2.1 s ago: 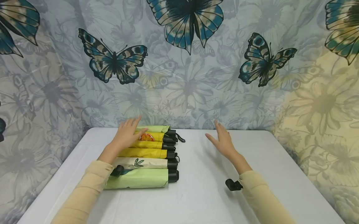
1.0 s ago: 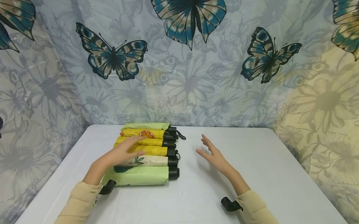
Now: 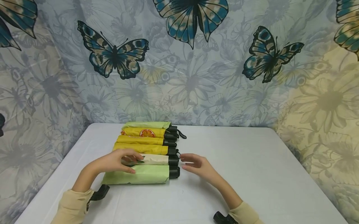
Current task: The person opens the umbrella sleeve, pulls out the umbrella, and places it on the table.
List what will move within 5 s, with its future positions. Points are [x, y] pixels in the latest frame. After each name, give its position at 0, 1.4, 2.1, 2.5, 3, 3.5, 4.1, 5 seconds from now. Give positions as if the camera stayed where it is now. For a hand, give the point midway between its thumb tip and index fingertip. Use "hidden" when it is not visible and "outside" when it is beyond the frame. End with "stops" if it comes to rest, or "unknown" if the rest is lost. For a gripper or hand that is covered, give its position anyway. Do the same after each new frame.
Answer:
black and yellow folded umbrella: [174, 172] [173, 173] [173, 173] [175, 173] [177, 173] [178, 172] [180, 171] [186, 169]
left hand: [143, 166] [140, 173] [140, 173] [140, 173] [137, 171] [129, 173] [122, 172] [122, 170]
right hand: [187, 162] [177, 174] [176, 174] [182, 174] [190, 173] [196, 171] [205, 171] [217, 165]

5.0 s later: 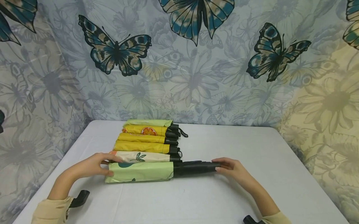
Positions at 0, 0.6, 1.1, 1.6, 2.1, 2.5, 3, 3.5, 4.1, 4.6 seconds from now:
black and yellow folded umbrella: [188, 169] [197, 166] [206, 166] [217, 166] [219, 168] [220, 169] [221, 171] [223, 172] stops
left hand: [123, 169] [123, 169] [123, 169] [123, 169] [123, 168] [123, 168] [123, 168] [123, 168] [124, 162] [125, 154]
right hand: [219, 165] [235, 160] [243, 160] [252, 162] [255, 164] [255, 168] stops

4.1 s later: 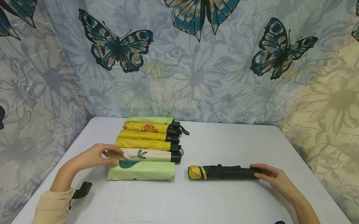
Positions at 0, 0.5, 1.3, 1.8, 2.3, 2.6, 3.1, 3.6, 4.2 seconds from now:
left hand: [125, 160] [126, 152] stops
right hand: [259, 170] [260, 167] [258, 156] [249, 150] [231, 146] [224, 145] [216, 145] [208, 145] [199, 147]

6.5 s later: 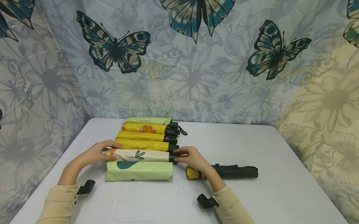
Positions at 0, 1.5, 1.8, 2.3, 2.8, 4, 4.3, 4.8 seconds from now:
right hand: [178, 157] [178, 156] [180, 156] [182, 155] [188, 154] [200, 149] [203, 148] [207, 147]

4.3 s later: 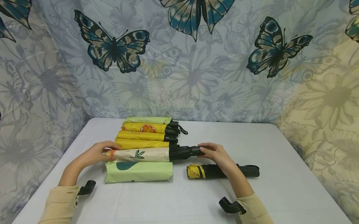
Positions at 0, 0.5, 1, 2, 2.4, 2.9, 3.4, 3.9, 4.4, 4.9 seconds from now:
black and green folded umbrella: [179, 153] [180, 153] [180, 153] [187, 152] [194, 151] [202, 150] [212, 153] [217, 155] [219, 156] [220, 158]
right hand: [204, 147] [208, 146] [208, 145] [222, 142] [230, 141] [240, 141] [248, 143] [254, 146] [254, 150] [253, 153]

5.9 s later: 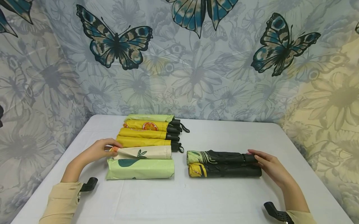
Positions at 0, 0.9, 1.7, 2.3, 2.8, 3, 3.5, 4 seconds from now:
left hand: [124, 152] [126, 149] [128, 139] stops
right hand: [257, 154] [253, 156] [259, 149] [251, 139] [238, 134] [231, 133] [216, 132] [204, 132]

